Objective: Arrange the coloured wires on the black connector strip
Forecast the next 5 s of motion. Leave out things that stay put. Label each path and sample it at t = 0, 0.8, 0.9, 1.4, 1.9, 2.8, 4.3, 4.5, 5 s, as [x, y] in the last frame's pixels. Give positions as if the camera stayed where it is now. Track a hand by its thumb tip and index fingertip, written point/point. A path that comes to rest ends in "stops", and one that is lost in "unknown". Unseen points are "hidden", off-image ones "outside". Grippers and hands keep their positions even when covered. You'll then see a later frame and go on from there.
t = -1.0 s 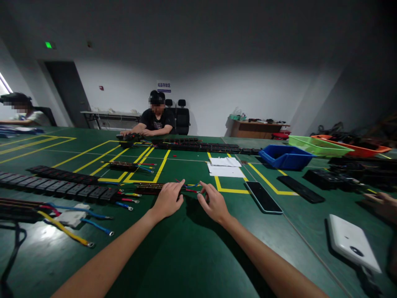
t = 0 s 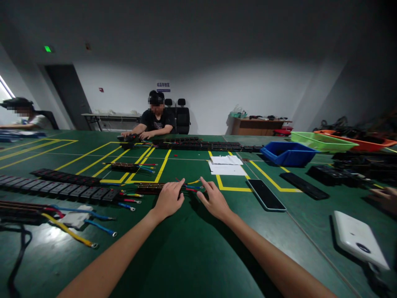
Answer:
left hand: [182, 193]/[186, 180] [183, 193]/[186, 180] [183, 193]/[186, 180] [182, 193]/[186, 180] [182, 193]/[187, 179] [181, 190]/[185, 184] [180, 188]/[182, 189] [182, 188]/[183, 191] [182, 191]/[184, 194]
right hand: [199, 192]/[200, 178] [204, 191]/[200, 189] [204, 191]/[200, 189] [204, 190]/[204, 185] [200, 191]/[201, 182] [202, 192]/[202, 191] stops

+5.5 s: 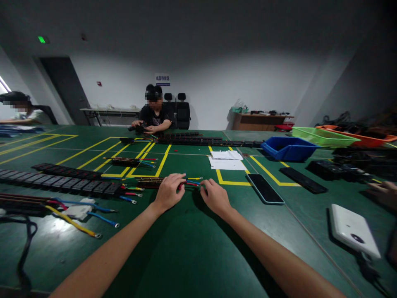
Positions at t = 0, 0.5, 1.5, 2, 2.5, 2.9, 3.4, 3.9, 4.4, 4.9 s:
right hand: [202, 187]/[201, 186] [202, 187]/[201, 185] [202, 187]/[201, 186] [203, 187]/[201, 185] [202, 187]/[201, 185] [202, 187]/[201, 185] [202, 187]/[201, 185] [203, 187]/[201, 185] [204, 187]/[202, 176] [204, 188]/[201, 186]

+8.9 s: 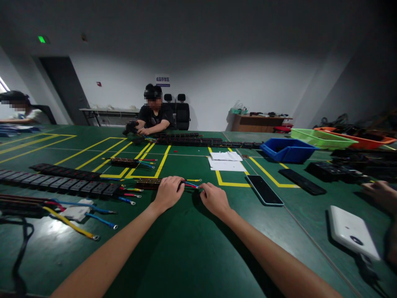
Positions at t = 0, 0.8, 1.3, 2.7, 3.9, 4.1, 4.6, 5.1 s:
left hand: [184, 183]/[184, 182] [184, 183]/[184, 181] [184, 184]/[184, 182] [183, 182]/[179, 172] [185, 184]/[181, 174] stops
right hand: [204, 190]/[200, 187] [204, 190]/[201, 181] [204, 191]/[200, 187] [203, 191]/[199, 185] [205, 189]/[202, 189] [203, 190]/[199, 189] [203, 190]/[200, 183] [203, 192]/[200, 178]

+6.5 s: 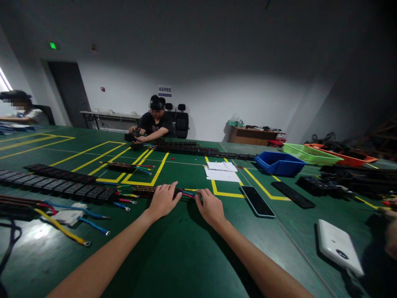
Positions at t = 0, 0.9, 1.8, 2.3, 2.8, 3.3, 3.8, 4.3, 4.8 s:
right hand: [197, 195]/[197, 193] [196, 197]/[198, 194] [196, 197]/[197, 194] [196, 197]/[196, 200] [196, 197]/[196, 198] [197, 196]/[196, 199] [196, 197]/[197, 196] [196, 196]/[197, 202] [197, 195]/[197, 195]

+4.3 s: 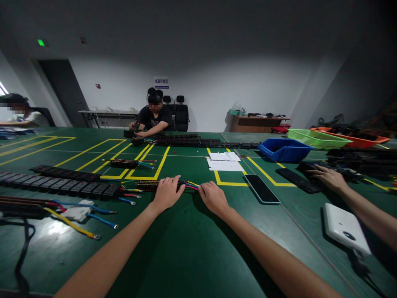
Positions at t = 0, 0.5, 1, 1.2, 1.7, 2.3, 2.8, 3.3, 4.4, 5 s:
right hand: [199, 187]/[200, 193] [200, 186]/[200, 187] [199, 188]/[200, 184] [199, 187]/[199, 184] [198, 186]/[198, 190] [201, 185]/[199, 183] [200, 186]/[199, 184] [200, 186]/[198, 181] [201, 188]/[198, 182] [204, 182]/[202, 180]

